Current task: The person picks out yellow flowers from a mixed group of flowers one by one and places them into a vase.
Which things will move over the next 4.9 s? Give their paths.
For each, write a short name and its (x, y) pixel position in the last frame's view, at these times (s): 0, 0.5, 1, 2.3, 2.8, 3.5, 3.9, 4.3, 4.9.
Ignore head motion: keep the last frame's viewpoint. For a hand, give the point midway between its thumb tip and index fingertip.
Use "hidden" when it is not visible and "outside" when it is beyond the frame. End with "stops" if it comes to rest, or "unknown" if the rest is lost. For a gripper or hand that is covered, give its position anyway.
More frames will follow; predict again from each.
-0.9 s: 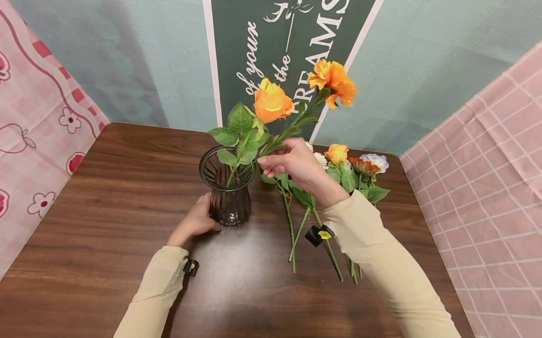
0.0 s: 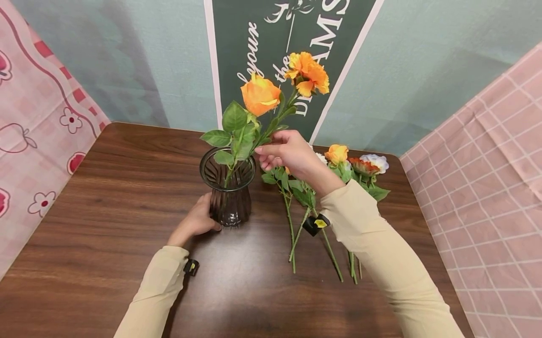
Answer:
orange ruffled carnation: (284, 113) (277, 115) (275, 112) (277, 124) stops
right hand: (267, 150) (260, 157) (260, 150) (294, 158) (308, 172) (323, 200) (323, 208) (322, 211) (323, 215)

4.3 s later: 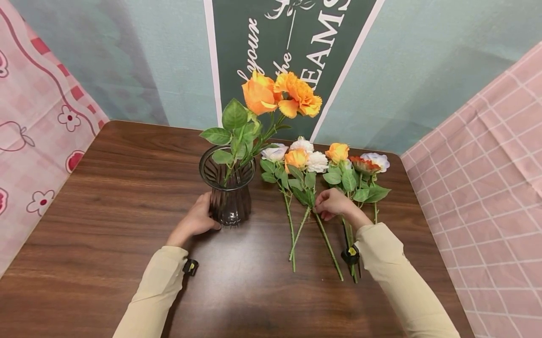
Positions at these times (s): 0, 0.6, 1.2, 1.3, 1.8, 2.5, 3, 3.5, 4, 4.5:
large yellow-orange rose: (309, 197) (310, 198) (311, 198) (312, 199) (312, 199) (315, 199) (318, 196) (323, 193) (327, 191) (331, 191)
right hand: (322, 210) (323, 214) (324, 218) (325, 218) (326, 218) (327, 218) (329, 216) (331, 209) (333, 206) (336, 204)

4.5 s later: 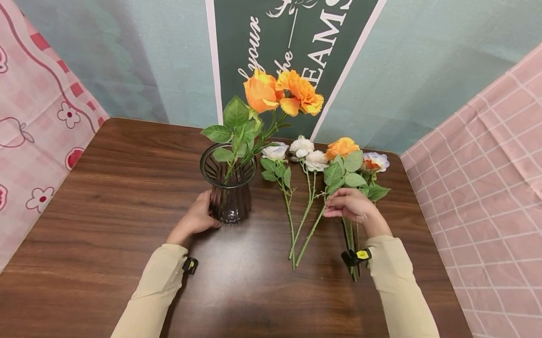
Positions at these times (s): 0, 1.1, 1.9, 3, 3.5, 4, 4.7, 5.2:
large yellow-orange rose: (332, 190) (340, 189) (343, 187) (346, 182) (346, 180) (345, 178) (348, 170) (350, 160)
right hand: (336, 203) (340, 204) (337, 200) (338, 193) (338, 191) (338, 188) (340, 179) (343, 171)

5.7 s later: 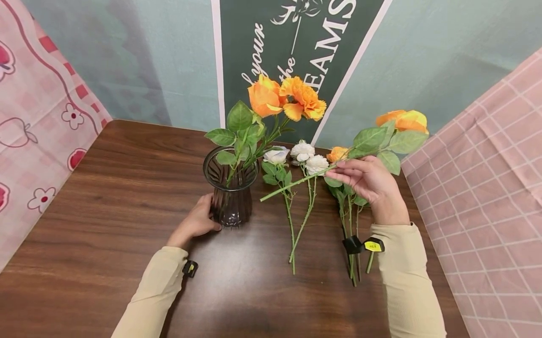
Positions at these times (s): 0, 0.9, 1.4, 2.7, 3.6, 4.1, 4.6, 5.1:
large yellow-orange rose: (353, 155) (358, 136) (352, 132) (332, 127) (329, 125) (324, 124) (320, 119) (312, 114)
right hand: (348, 164) (350, 145) (337, 140) (311, 139) (304, 136) (301, 136) (297, 130) (289, 129)

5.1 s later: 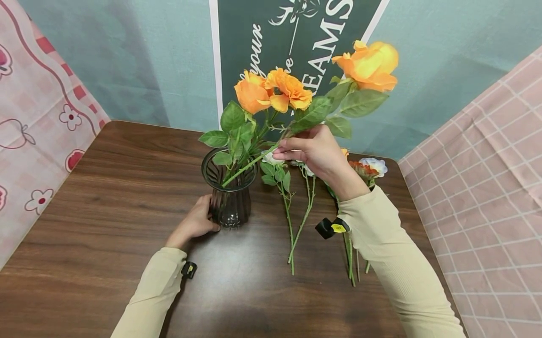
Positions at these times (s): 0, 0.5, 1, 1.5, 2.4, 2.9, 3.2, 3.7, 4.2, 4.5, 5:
large yellow-orange rose: (309, 117) (303, 117) (295, 117) (283, 117) (275, 120) (274, 123) stops
right hand: (287, 133) (279, 139) (272, 143) (264, 149) (261, 158) (262, 155) (261, 153) (273, 162) (291, 165) (301, 170) (319, 183)

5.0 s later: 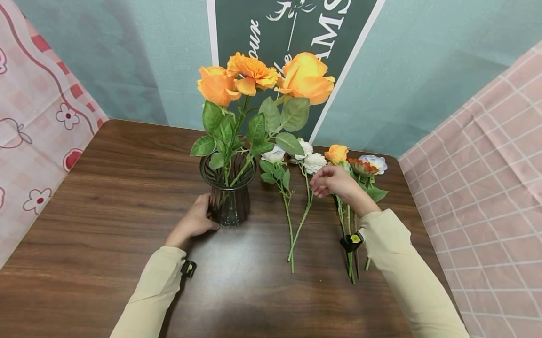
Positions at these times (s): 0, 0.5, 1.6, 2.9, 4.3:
small yellow-orange rose: (347, 201) (347, 201) (349, 194) (350, 191) (351, 183)
right hand: (319, 183) (342, 191) (360, 208) (358, 206) (355, 201)

